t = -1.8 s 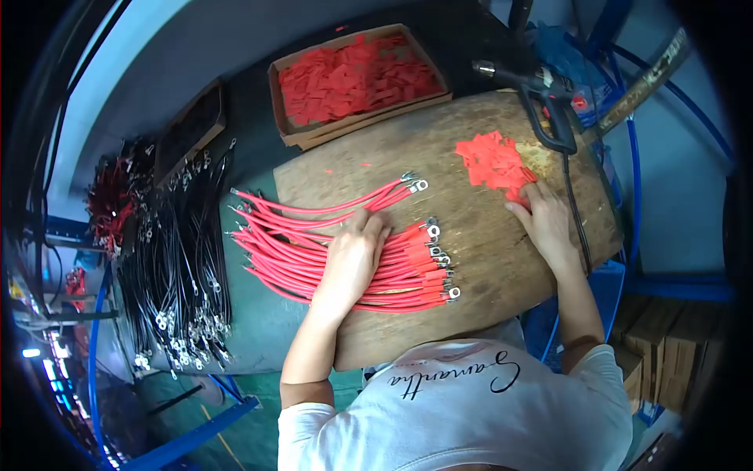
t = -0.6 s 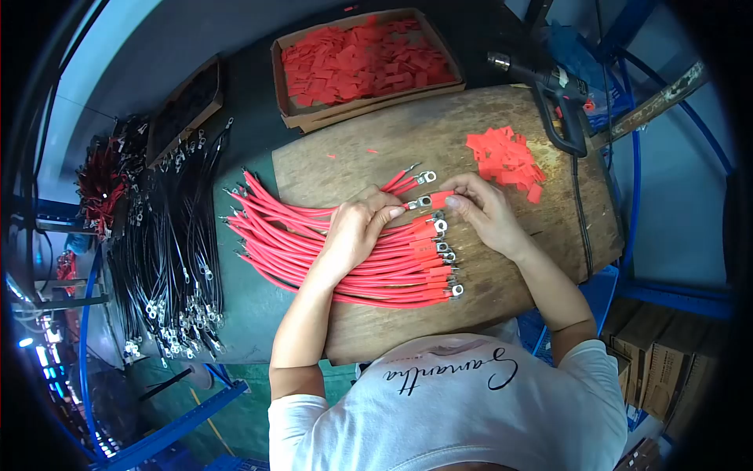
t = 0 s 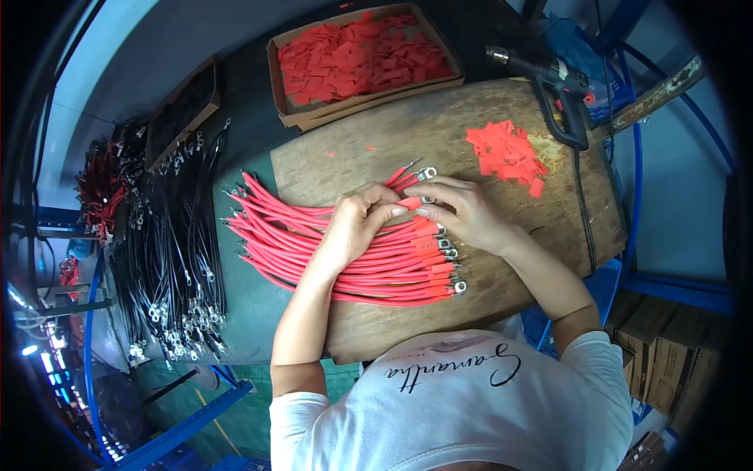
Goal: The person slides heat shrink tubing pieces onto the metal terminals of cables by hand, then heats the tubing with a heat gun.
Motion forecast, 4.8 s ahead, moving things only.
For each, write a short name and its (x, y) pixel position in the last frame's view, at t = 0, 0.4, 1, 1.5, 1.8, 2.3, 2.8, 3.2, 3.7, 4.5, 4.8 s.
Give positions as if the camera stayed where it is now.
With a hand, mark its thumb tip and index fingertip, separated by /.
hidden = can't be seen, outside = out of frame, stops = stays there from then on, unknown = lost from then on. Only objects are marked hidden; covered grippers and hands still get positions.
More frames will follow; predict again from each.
red heat shrink tubing piece: hidden hidden (519, 174) (451, 184) (444, 187) (442, 189) (434, 192) (441, 187) (412, 198) (420, 217) hidden
left hand: (401, 209)/(398, 203) (404, 219)/(395, 211) (390, 183)/(385, 174) (402, 206)/(398, 200) (397, 203)/(398, 200) (396, 205)/(397, 203) (396, 205)/(397, 203) (396, 205)/(397, 204) (397, 207)/(398, 204) (398, 216)/(397, 212) (395, 195)/(392, 184)
right hand: (421, 210)/(412, 193) (430, 212)/(420, 191) (518, 178)/(521, 167) (461, 185)/(451, 176) (451, 187)/(444, 178) (449, 189)/(441, 181) (441, 193)/(433, 183) (448, 190)/(440, 179) (424, 203)/(414, 185) (465, 183)/(460, 172) (499, 161)/(497, 152)

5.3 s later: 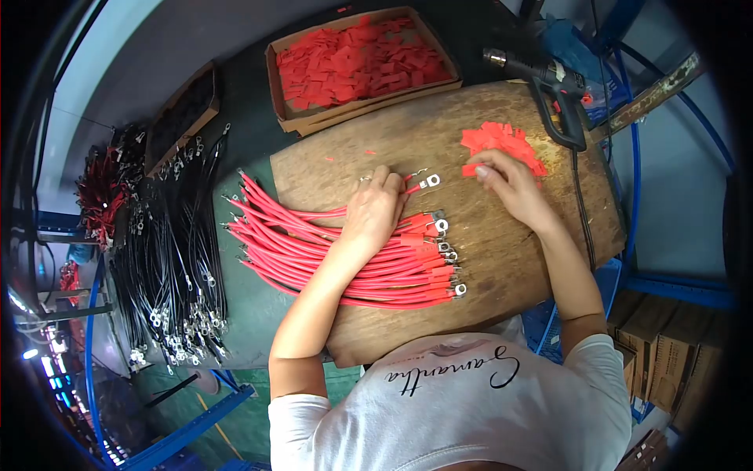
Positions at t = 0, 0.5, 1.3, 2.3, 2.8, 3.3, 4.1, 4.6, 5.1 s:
small pile of red tubing pieces: (504, 146) (504, 146) (504, 146) (504, 146) (504, 146) (504, 146) (504, 146) (504, 146) (539, 142)
red heat shrink tubing piece: (473, 170) (451, 189) (436, 194) (419, 212) stops
red heat shrink tubing piece: hidden hidden hidden (492, 180) (482, 183) (447, 180) (415, 191) (417, 198) (415, 200)
left hand: (403, 195)/(397, 188) (406, 208)/(404, 200) (407, 209)/(404, 201) (399, 211)/(398, 203) (400, 198)/(392, 187) stops
right hand: (481, 168)/(475, 167) (459, 189)/(453, 181) (443, 197)/(439, 190) (491, 178)/(496, 167) (486, 185)/(490, 182) (454, 181)/(448, 170) (428, 199)/(417, 181) (443, 185)/(443, 162) (488, 133)/(491, 120)

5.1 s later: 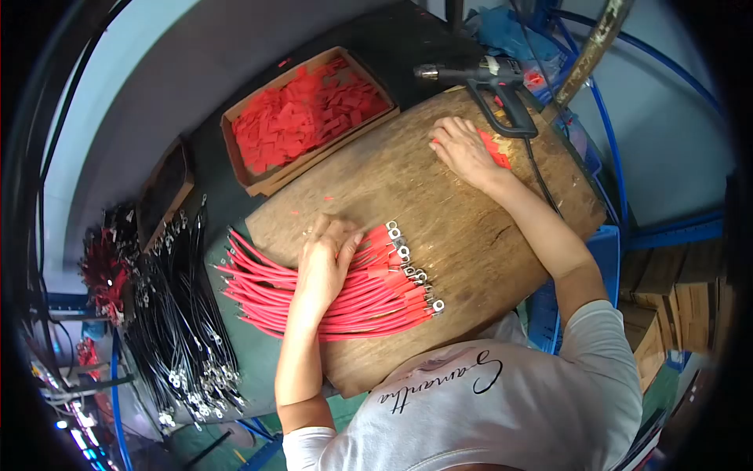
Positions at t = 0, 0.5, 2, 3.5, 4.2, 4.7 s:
black heat gun: (485, 75) (485, 75) (484, 72) (425, 148) (419, 148) (417, 154)
bunch of red cables: (326, 294) (326, 294) (326, 294) (317, 306) (308, 304) (309, 304)
small pile of red tubing pieces: (480, 145) (427, 163) (413, 225) stops
left hand: (356, 239)/(352, 231) (441, 272)/(446, 229) (543, 424)/(582, 406) (334, 280)/(328, 270) (303, 271)/(293, 258) (245, 293)/(236, 287)
right hand: (433, 149)/(433, 136) (427, 163)/(421, 135) (495, 89)/(515, 76) (461, 167)/(471, 130) (456, 166)/(457, 134) (452, 169)/(449, 137)

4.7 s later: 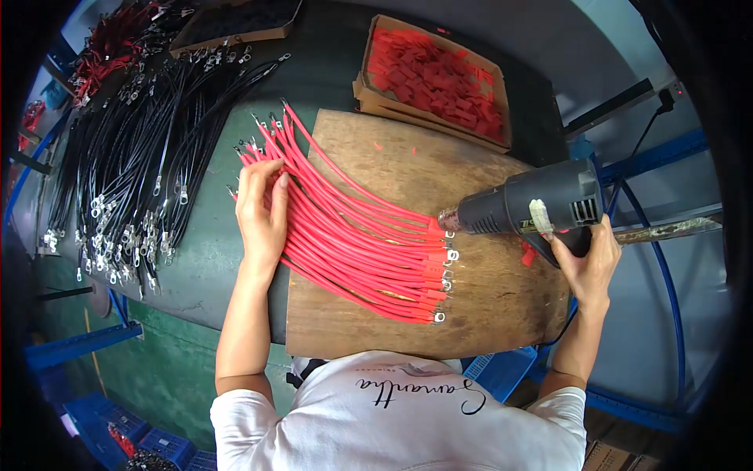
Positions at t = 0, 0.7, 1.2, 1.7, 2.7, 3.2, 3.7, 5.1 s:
black heat gun: (535, 204) (533, 207) (536, 211) (539, 219) (538, 220) (533, 214) (530, 221) (543, 241)
left hand: (283, 178)/(280, 165) (271, 175)/(269, 163) (265, 173)/(264, 164) stops
right hand: (556, 235)/(585, 221) (556, 237)/(584, 219) (560, 239)/(585, 220) (563, 249)/(588, 227) (560, 248)/(588, 229) (554, 242)/(583, 223) (552, 251)/(580, 225) (562, 267)/(596, 240)

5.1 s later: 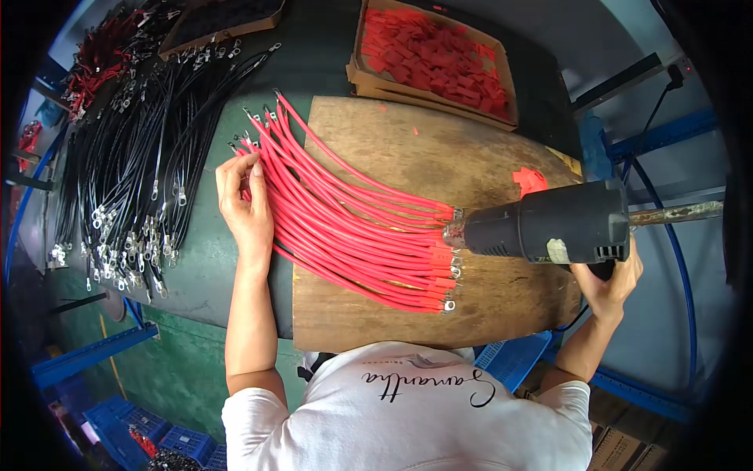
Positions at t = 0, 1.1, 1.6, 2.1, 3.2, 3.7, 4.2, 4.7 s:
black heat gun: (555, 226) (560, 237) (548, 237) (549, 251) (546, 256) (554, 251) (561, 252) (561, 237)
right hand: (576, 253)/(611, 226) (580, 261)/(614, 242) (570, 260)/(604, 243) (567, 275)/(604, 254) (563, 279)/(600, 263) (573, 276)/(607, 261) (582, 278)/(611, 268) (576, 272)/(605, 261)

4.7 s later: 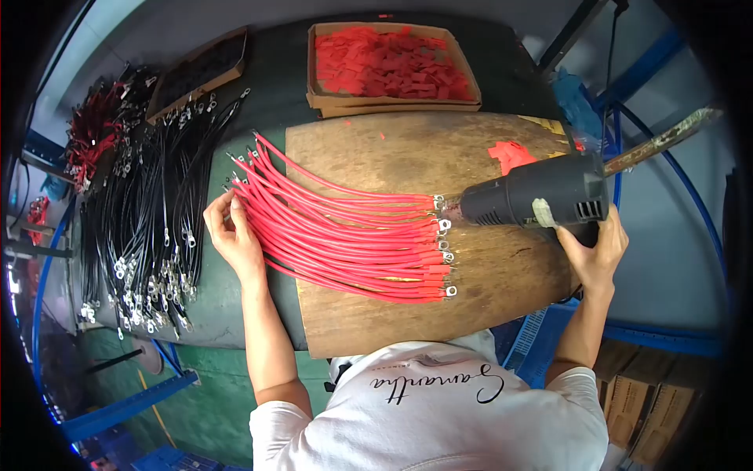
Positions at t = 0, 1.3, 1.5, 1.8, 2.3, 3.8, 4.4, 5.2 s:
black heat gun: (540, 194) (546, 221) (541, 205) (543, 209) (544, 248) (547, 227) (535, 214) (545, 221)
left hand: (235, 201)/(233, 193) (235, 203)/(231, 194) (234, 203)/(231, 195) (235, 203)/(232, 195) (236, 203)/(233, 194) (384, 224)/(379, 201) (358, 206)/(354, 197) (377, 229)/(374, 196)
right hand: (567, 226)/(591, 205) (562, 251)/(594, 233) (557, 240)/(588, 222) (559, 242)/(589, 225) (562, 269)/(596, 254) (567, 258)/(596, 241) (557, 250)/(585, 230) (565, 256)/(595, 236)

